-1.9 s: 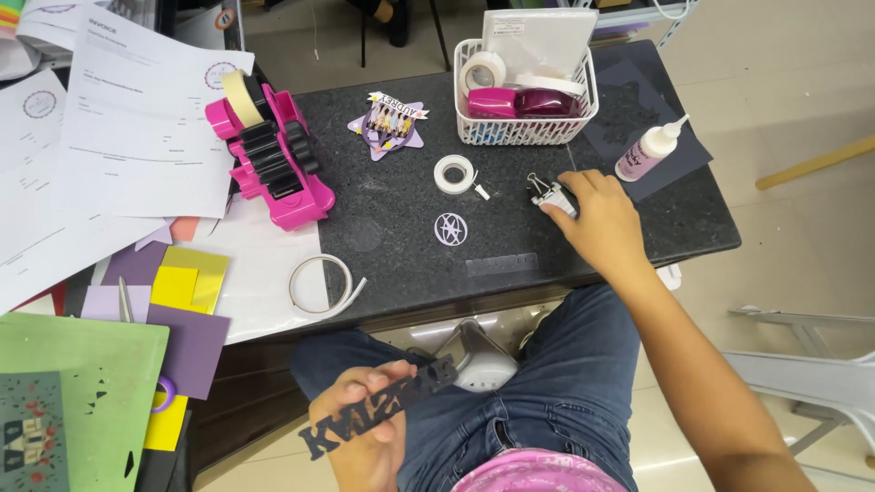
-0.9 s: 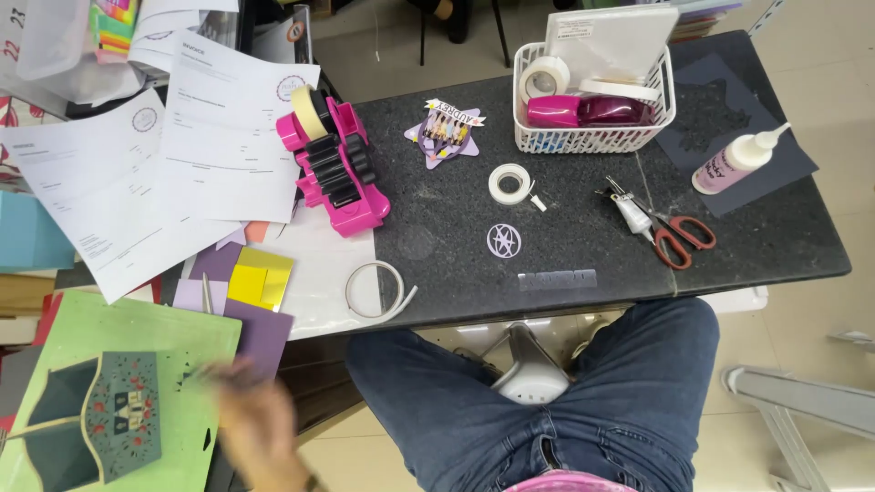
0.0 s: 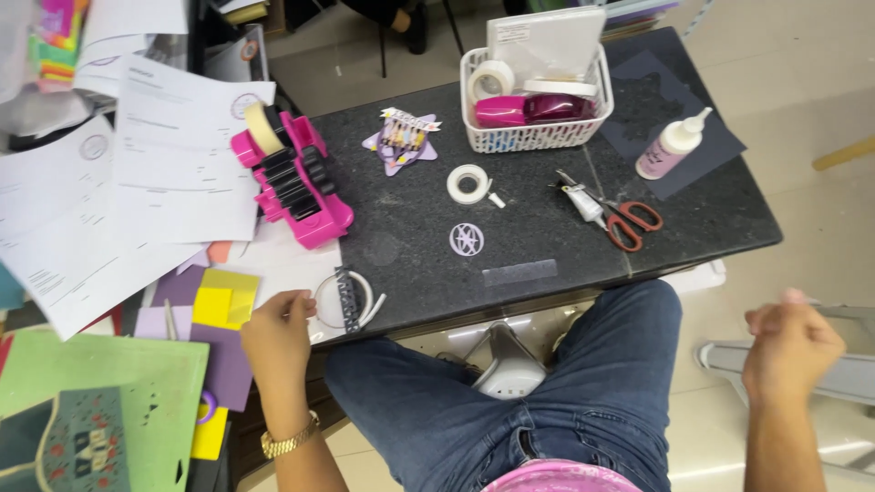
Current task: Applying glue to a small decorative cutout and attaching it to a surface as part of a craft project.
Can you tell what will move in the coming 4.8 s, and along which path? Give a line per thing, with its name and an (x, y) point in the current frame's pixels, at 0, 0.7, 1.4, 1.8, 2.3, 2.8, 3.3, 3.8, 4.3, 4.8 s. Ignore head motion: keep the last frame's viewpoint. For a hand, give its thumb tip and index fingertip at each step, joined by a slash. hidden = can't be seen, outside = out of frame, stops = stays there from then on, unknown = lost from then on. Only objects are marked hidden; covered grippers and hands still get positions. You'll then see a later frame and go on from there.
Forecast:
KATSEYE lettering cutout: (347, 301) (347, 301) (347, 301) (347, 301) (347, 301) (347, 301) (347, 301) (347, 301) (343, 288) (320, 227)
glue tube with binder clip: (582, 202) (591, 167) (756, 247) (788, 269) (801, 271) outside (767, 294) (745, 253) (710, 231) (693, 215)
small white glue cap: (496, 201) (543, 235) (658, 318) (674, 350) (667, 356) (670, 346) (682, 304) (692, 275) (740, 257) (734, 250)
left hand: (307, 293)/(313, 297) (494, 194)/(500, 193) (675, 330)/(641, 307) (701, 357)/(659, 337) (698, 364)/(655, 342) (695, 352)/(663, 330) (681, 305)/(672, 293) (388, 294)/(353, 285) (351, 297)/(333, 297) (303, 229)/(299, 224)
right hand: (780, 294)/(770, 326) (585, 187)/(591, 179) (779, 265)/(716, 228) (809, 297)/(734, 254) (821, 304)/(743, 256) (862, 337)/(801, 273) (738, 323)/(704, 278) (712, 260)/(719, 257) (706, 238)/(720, 233) (715, 218)/(714, 211)

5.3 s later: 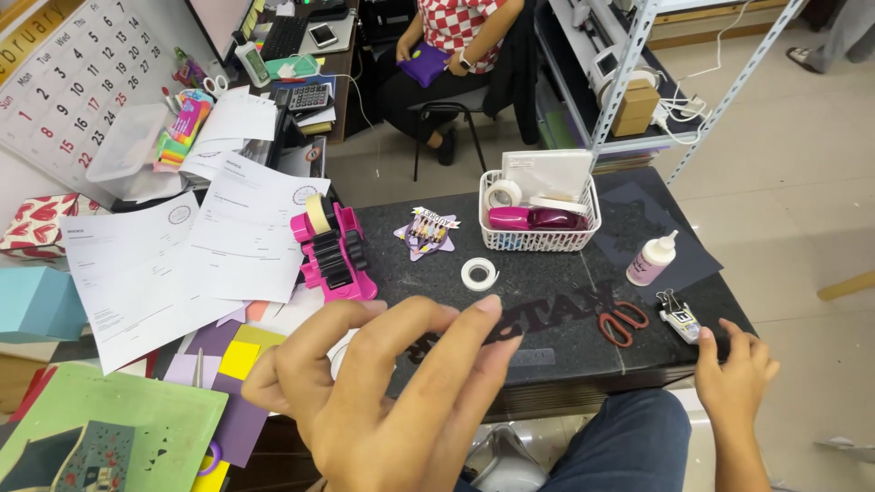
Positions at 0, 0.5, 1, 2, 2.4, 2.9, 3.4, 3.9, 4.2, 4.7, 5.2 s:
KATSEYE lettering cutout: (513, 323) (585, 400) (460, 427) (492, 423) (580, 326) (523, 352) (562, 345) (544, 352) (546, 350) (569, 350) (578, 353)
left hand: (501, 312)/(487, 308) (552, 409)/(534, 346) (467, 459)/(469, 409) (434, 463)/(445, 381) (428, 375)/(429, 370) (473, 375)/(470, 364) (479, 369)/(478, 364) (481, 371)/(479, 366) (482, 370)/(479, 366) (509, 381)/(499, 358) (492, 377)/(499, 376)
right hand: (708, 333)/(721, 321) (721, 337)/(735, 334) (560, 468)/(598, 417) (526, 426)/(534, 396) (587, 340)/(596, 321) (534, 359)/(530, 342) (572, 352)/(571, 334) (556, 355)/(554, 339) (557, 354)/(555, 338) (578, 354)/(579, 337) (587, 358)/(590, 341)

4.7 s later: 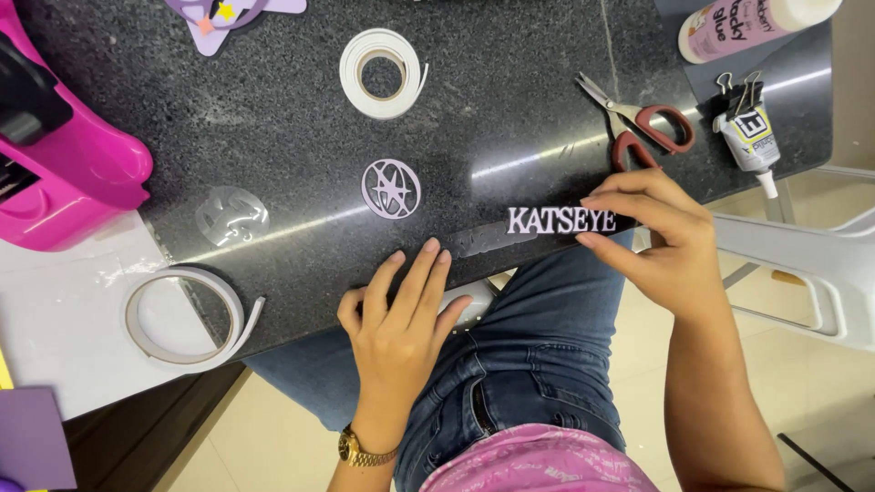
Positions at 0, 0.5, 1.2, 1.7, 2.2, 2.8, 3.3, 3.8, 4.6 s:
KATSEYE lettering cutout: (562, 220) (576, 224) (619, 262) (610, 260) (571, 259) (570, 248) (491, 236) (490, 233) (493, 229)
clear plastic strip: (485, 239) (488, 252) (499, 280) (477, 262) (467, 266) (494, 236) (477, 231) hidden hidden
left hand: (465, 289)/(444, 257) (438, 298)/(449, 291) (427, 335)/(428, 308) (424, 277)/(412, 254) (403, 262)/(404, 257) (500, 296)/(472, 252) (425, 269)/(409, 253) (443, 261)/(429, 245) (466, 266)/(459, 233)
right hand: (579, 231)/(586, 203) (593, 237)/(603, 208) (634, 280)/(645, 247) (626, 278)/(637, 248) (589, 272)/(596, 243) (584, 258)/(595, 229) (509, 234)/(510, 217) stops

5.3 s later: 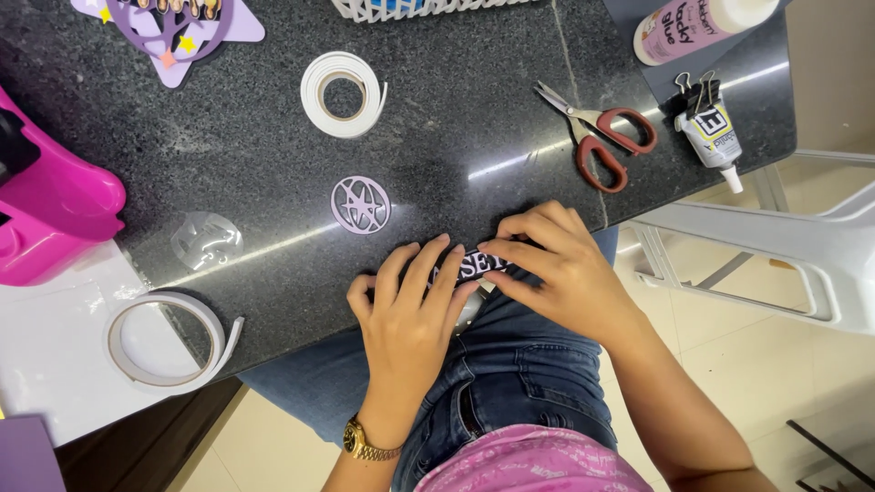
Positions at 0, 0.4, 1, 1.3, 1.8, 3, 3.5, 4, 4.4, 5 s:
KATSEYE lettering cutout: (465, 268) (466, 266) (472, 270) (487, 284) (501, 341) (546, 427) (565, 466) (571, 483) outside (533, 489)
left hand: (475, 277)/(459, 250) (476, 272)/(465, 252) (479, 275)/(470, 258) (488, 290)/(484, 286) (511, 345)/(505, 308) (489, 460)/(449, 381) outside/(472, 397) outside/(465, 418) outside/(474, 416) outside/(426, 403)
right hand: (482, 267)/(484, 250) (484, 263)/(485, 246) (514, 282)/(506, 278) (505, 287)/(501, 288) (524, 345)/(524, 341) (599, 435)/(579, 414) (538, 472)/(532, 466) (551, 478)/(550, 473) outside/(563, 483) (576, 469)/(564, 457)

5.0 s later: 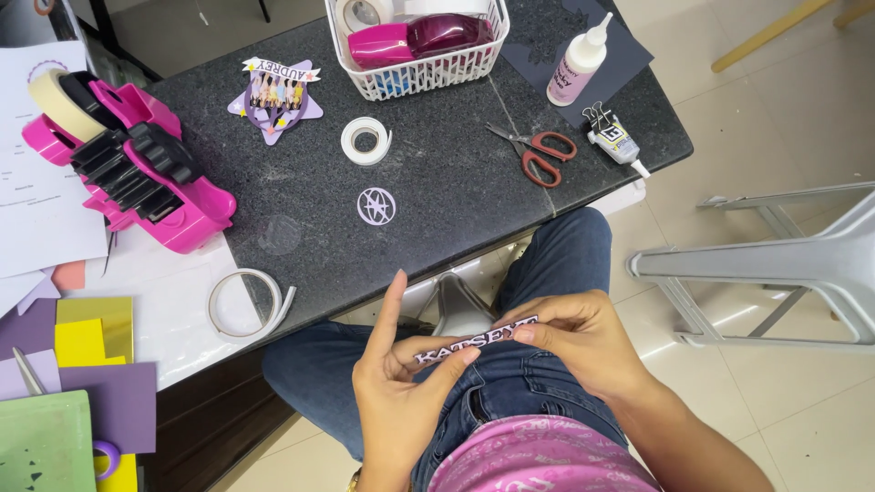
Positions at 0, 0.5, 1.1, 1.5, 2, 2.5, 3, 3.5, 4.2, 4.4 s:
KATSEYE lettering cutout: (477, 342) (478, 342) (484, 326) (476, 337) (474, 333) (468, 330) (405, 283) (252, 99) (260, 106) (260, 106)
left hand: (480, 353)/(399, 274) (490, 353)/(412, 270) (458, 340)/(401, 282) (483, 341)/(409, 267) (485, 344)/(409, 265) (462, 332)/(396, 267) (391, 282)/(357, 248) (258, 116)/(240, 95) (238, 250)/(232, 206) (304, 249)/(273, 226)
right hand: (512, 336)/(504, 330) (499, 337)/(493, 329) (498, 337)/(486, 314) (500, 341)/(487, 316) (497, 329)/(488, 319) (498, 332)/(484, 301) (485, 269)/(477, 247) (455, 189)/(449, 186) (452, 195)/(449, 194) (451, 199)/(448, 193)

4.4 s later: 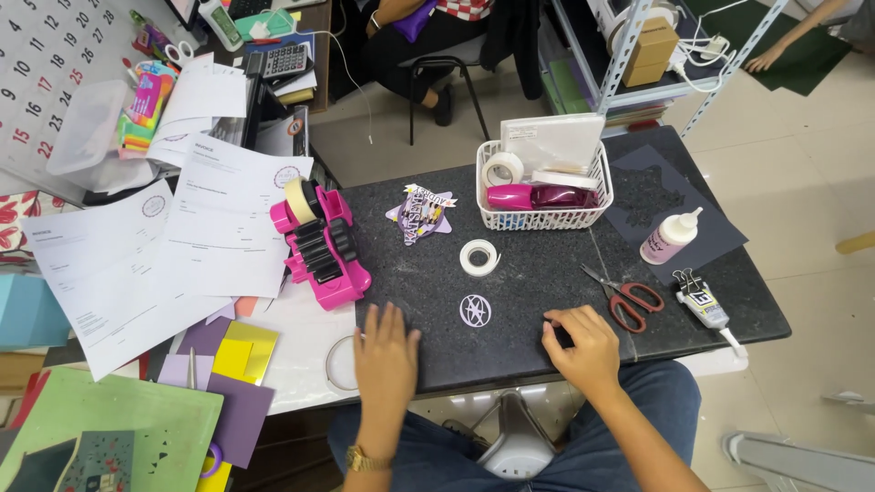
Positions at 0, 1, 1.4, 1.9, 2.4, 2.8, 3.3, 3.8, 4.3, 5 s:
clear plastic disc: hidden (497, 388) (524, 438) (530, 444) (543, 425) (542, 416) (551, 426) (539, 423) (546, 412) (542, 418)
left hand: (415, 334)/(397, 309) (486, 387)/(484, 376) (527, 451)/(519, 422) (529, 442)/(530, 430) (535, 433)/(539, 420) (537, 436)/(540, 433) (547, 488)/(545, 475) (535, 435)/(539, 431) (530, 428)/(535, 425) (539, 426)/(542, 418)
right hand: (546, 323)/(544, 317) (518, 380)/(503, 358) (542, 433)/(531, 438) (542, 436)/(532, 440) (549, 437)/(531, 427) (556, 427)/(538, 426) (575, 407)/(569, 417) (548, 436)/(543, 437) (550, 417)/(546, 436) (556, 432)/(541, 430)

